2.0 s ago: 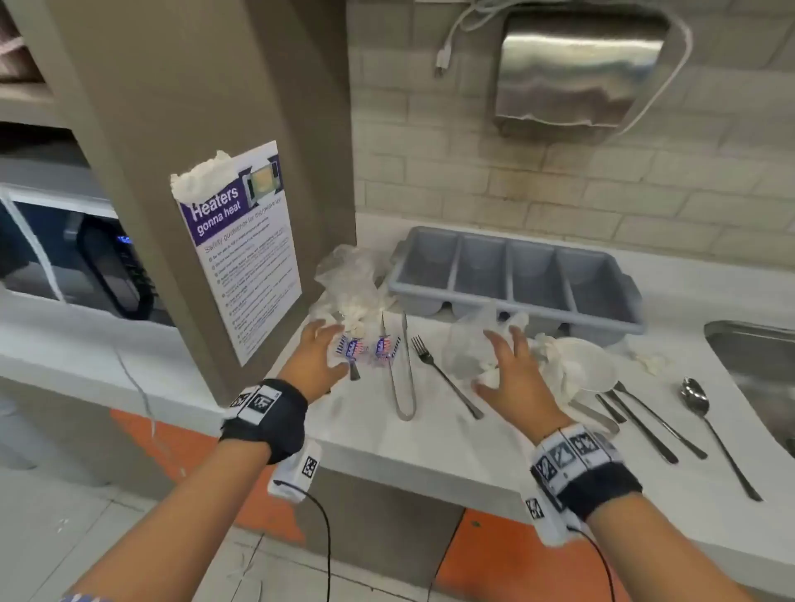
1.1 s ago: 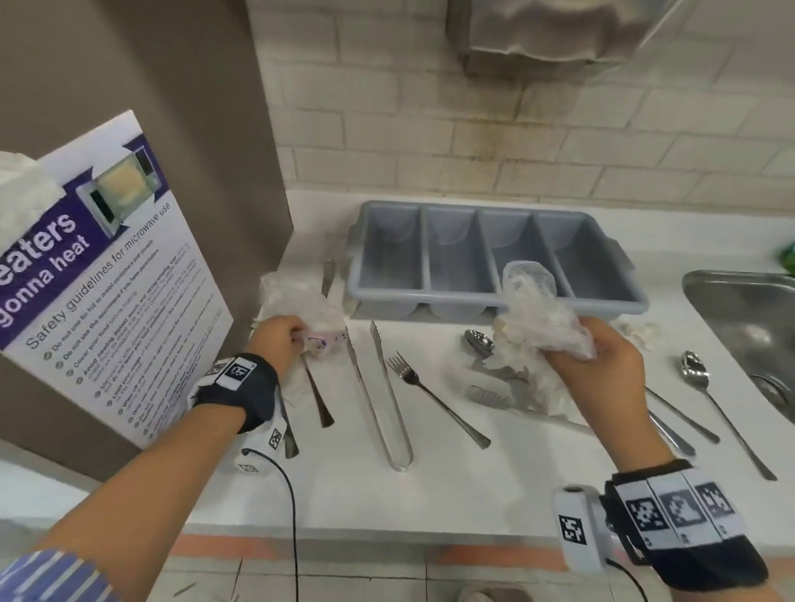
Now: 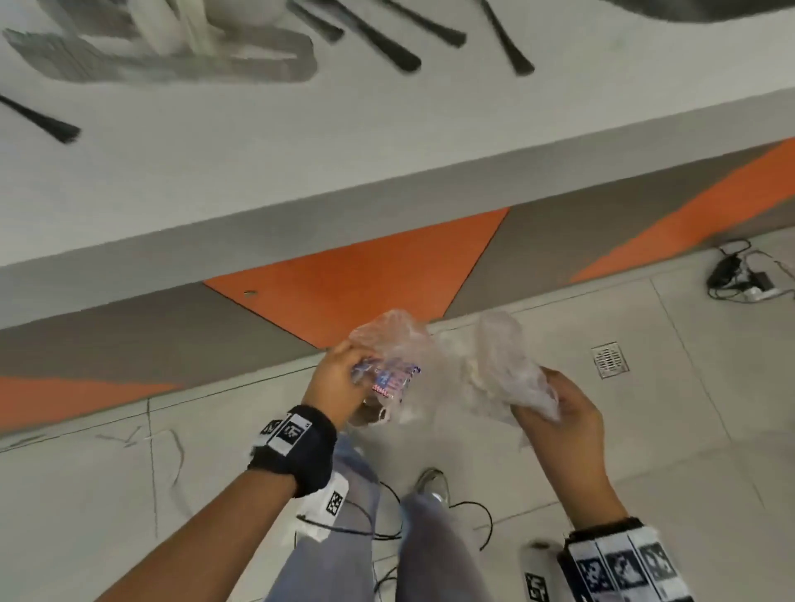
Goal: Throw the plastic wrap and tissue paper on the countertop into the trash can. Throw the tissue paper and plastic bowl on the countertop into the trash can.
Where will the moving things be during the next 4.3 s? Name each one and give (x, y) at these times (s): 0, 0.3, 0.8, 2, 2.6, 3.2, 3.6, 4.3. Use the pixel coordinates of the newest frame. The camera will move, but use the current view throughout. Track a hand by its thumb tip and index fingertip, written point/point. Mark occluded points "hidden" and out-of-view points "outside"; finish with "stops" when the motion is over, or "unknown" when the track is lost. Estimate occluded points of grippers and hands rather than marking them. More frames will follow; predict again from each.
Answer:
clear plastic bag with colorful wrapper: (395, 362) (381, 381) hidden hidden hidden hidden hidden hidden
crumpled clear plastic wrap: (507, 369) (454, 358) (370, 366) hidden hidden hidden outside hidden
white plastic bowl with tissue: hidden hidden hidden outside (66, 0) (169, 57) (231, 94) (474, 377)
crumpled white tissue pieces: outside outside outside outside outside outside outside (362, 389)
left hand: (368, 373)/(378, 359) (372, 399)/(372, 367) (247, 461)/(252, 441) outside outside outside outside (359, 378)/(360, 373)
right hand: (510, 395)/(511, 393) (458, 378)/(454, 376) (371, 404)/(368, 359) outside outside outside (91, 150)/outside (463, 426)/(456, 410)

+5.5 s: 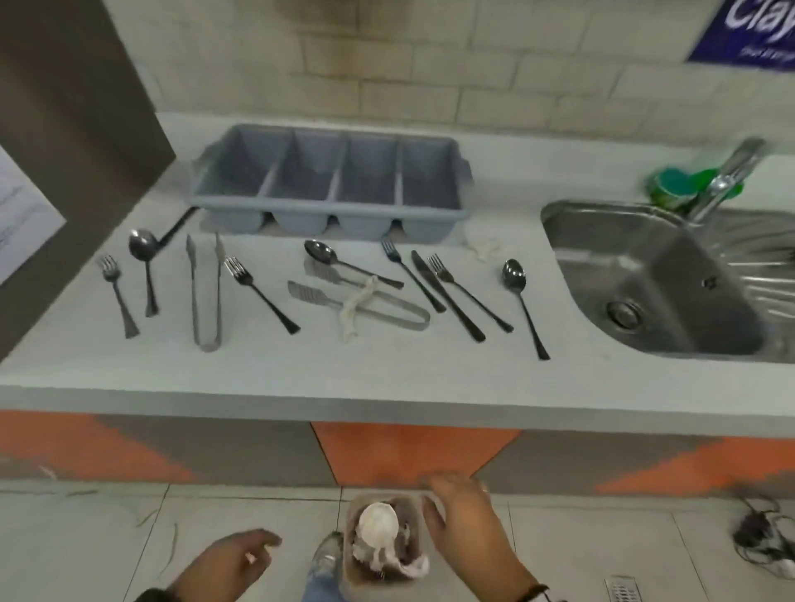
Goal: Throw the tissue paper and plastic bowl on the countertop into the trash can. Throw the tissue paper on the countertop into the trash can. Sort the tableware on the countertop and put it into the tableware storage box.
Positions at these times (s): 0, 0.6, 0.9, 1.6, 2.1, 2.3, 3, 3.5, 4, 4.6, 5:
twisted tissue strip: (355, 307) (355, 307) (366, 315) (384, 516) hidden hidden hidden hidden hidden hidden hidden
small crumpled tissue: (481, 248) (481, 248) (468, 250) (472, 512) (415, 552) hidden hidden hidden hidden hidden hidden
slim metal tongs: (206, 293) (206, 293) (206, 293) (206, 293) (206, 293) (206, 293) (206, 293) (206, 293) (171, 284) (116, 183) (174, 143)
metal tongs with wide flat tips: (360, 299) (360, 299) (360, 299) (360, 299) (360, 299) (360, 299) (360, 299) (360, 299) (338, 284) (248, 168) (242, 175)
left hand: (271, 556)/(293, 556) (352, 305)/(368, 307) (349, 293)/(362, 294) (387, 501)/(394, 502) (338, 536)/(336, 539) (257, 578)/(256, 585) (130, 470)/(141, 470) (197, 271)/(178, 245) (183, 287)/(168, 229) (117, 165)/(111, 132) (174, 129)/(171, 128)
right hand: (429, 511)/(417, 510) (477, 260)/(476, 237) (474, 247)/(476, 248) (476, 522)/(465, 509) (421, 560)/(415, 554) (388, 558)/(398, 529) (304, 445)/(296, 439) (317, 283)/(330, 247) (328, 293)/(336, 274) (224, 151)/(233, 162) (222, 144)/(243, 157)

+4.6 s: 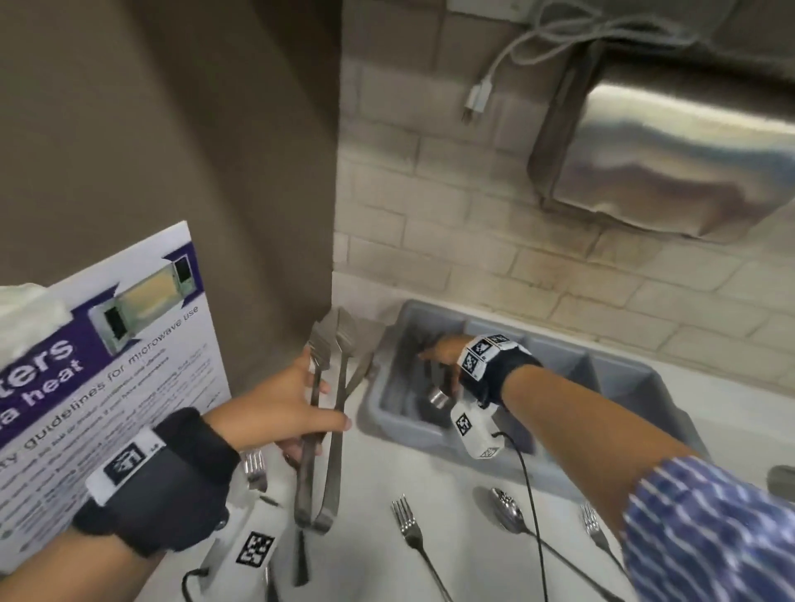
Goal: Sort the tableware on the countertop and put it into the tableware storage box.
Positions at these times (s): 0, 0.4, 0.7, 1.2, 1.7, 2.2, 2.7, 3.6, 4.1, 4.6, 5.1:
slim metal tongs: (325, 420) (384, 359) (425, 386) (437, 382) (435, 373) stops
metal tongs with wide flat tips: (435, 376) (426, 381) (424, 378) (422, 373) stops
metal spoon: (547, 544) (547, 544) (547, 544) (536, 535) (497, 474) (490, 396) (483, 392) stops
metal fork: (425, 556) (425, 556) (425, 556) (425, 556) (442, 585) (377, 563) (431, 511) (555, 434) (546, 415) stops
metal fork: (602, 540) (602, 540) (602, 540) (602, 540) (602, 540) (602, 540) (602, 540) (606, 591) (565, 416) (556, 415) (547, 414)
metal fork: (258, 487) (258, 487) (258, 487) (258, 487) (258, 487) (258, 487) (258, 487) (258, 487) (258, 487) (258, 487) (257, 532)
metal spoon: (299, 546) (299, 546) (299, 546) (299, 546) (299, 546) (299, 546) (299, 546) (299, 546) (299, 546) (299, 546) (297, 498)
left hand: (349, 423)/(339, 359) (404, 363)/(394, 353) (449, 385)/(435, 378) (449, 380)/(448, 357) outside/(462, 594) (377, 557)/(383, 534) (444, 510)/(465, 507) (577, 428)/(570, 423) (460, 424)/(473, 415) (281, 484)/(280, 483) (262, 537)/(244, 555)
right hand: (419, 356)/(420, 364) (422, 352)/(433, 361) (529, 415)/(536, 409) (563, 555)/(556, 544) (542, 489)/(531, 490) (498, 410)/(498, 427) (563, 406)/(544, 390) outside (578, 423)/(572, 422) (532, 392)/(531, 384) (296, 500)/(316, 482)

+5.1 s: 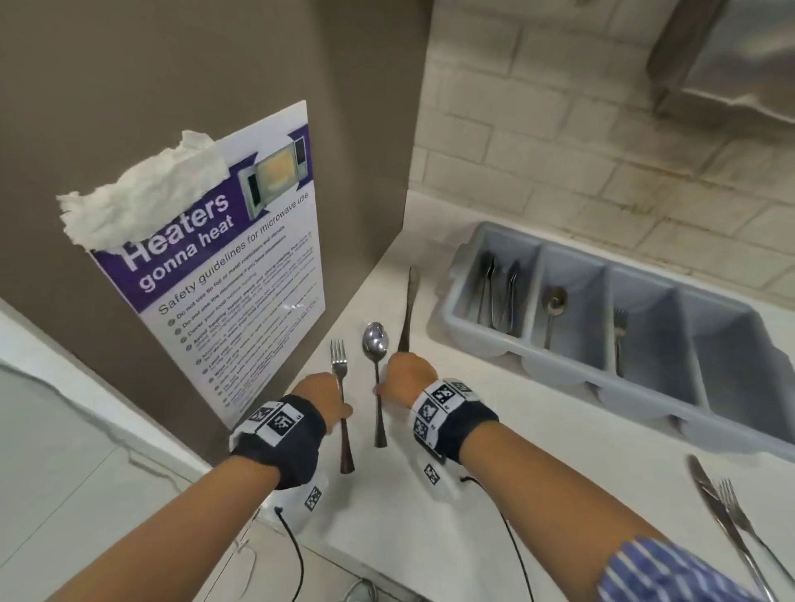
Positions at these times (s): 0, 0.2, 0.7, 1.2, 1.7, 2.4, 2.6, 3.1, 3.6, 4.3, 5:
metal fork: (343, 406) (340, 402) (508, 311) (654, 350) (641, 351) (627, 352) stops
metal spoon: (378, 382) (382, 363) (615, 324) outside (590, 310) (554, 316) stops
metal table knife: (409, 310) (409, 310) (409, 310) (409, 310) (409, 310) (411, 306) (414, 297) (489, 251) (761, 376) (764, 394) (764, 394)
metal table knife: (729, 524) (729, 524) (729, 524) (729, 524) (729, 524) (729, 524) (729, 524) (739, 538) (748, 551) outside (713, 381)
left hand: (350, 407)/(337, 416) (347, 410)/(335, 422) (486, 320)/(498, 312) (655, 371)/(644, 376) (551, 282)/(563, 276) (413, 325)/(400, 320) (414, 325)/(403, 319) (469, 281)/(467, 273) (769, 399)/(751, 391) (771, 378)/(768, 378) (733, 463)/(738, 473)
right hand: (377, 384)/(392, 373) (382, 378)/(394, 374) (624, 365)/(622, 361) outside (600, 331)/(586, 321) (569, 346)/(570, 324) (578, 373)/(578, 346) (717, 440)/(717, 417) (767, 558)/(755, 553) outside outside/(791, 400)

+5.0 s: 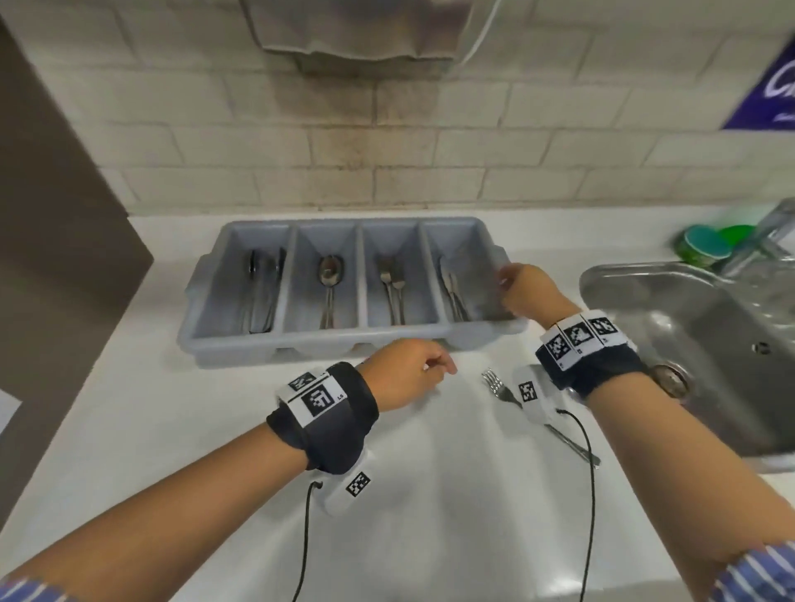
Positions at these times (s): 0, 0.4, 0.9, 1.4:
metal fork: (540, 418) (541, 418) (478, 412) (344, 396)
long metal spoon: (605, 424) (605, 422) (604, 406) (417, 270)
left hand: (443, 365)/(455, 369) (539, 448)/(564, 426) (460, 422)/(462, 414) (331, 406)/(339, 416)
right hand: (506, 290)/(499, 286) (603, 408)/(616, 399) (620, 417)/(614, 429) (431, 285)/(423, 278)

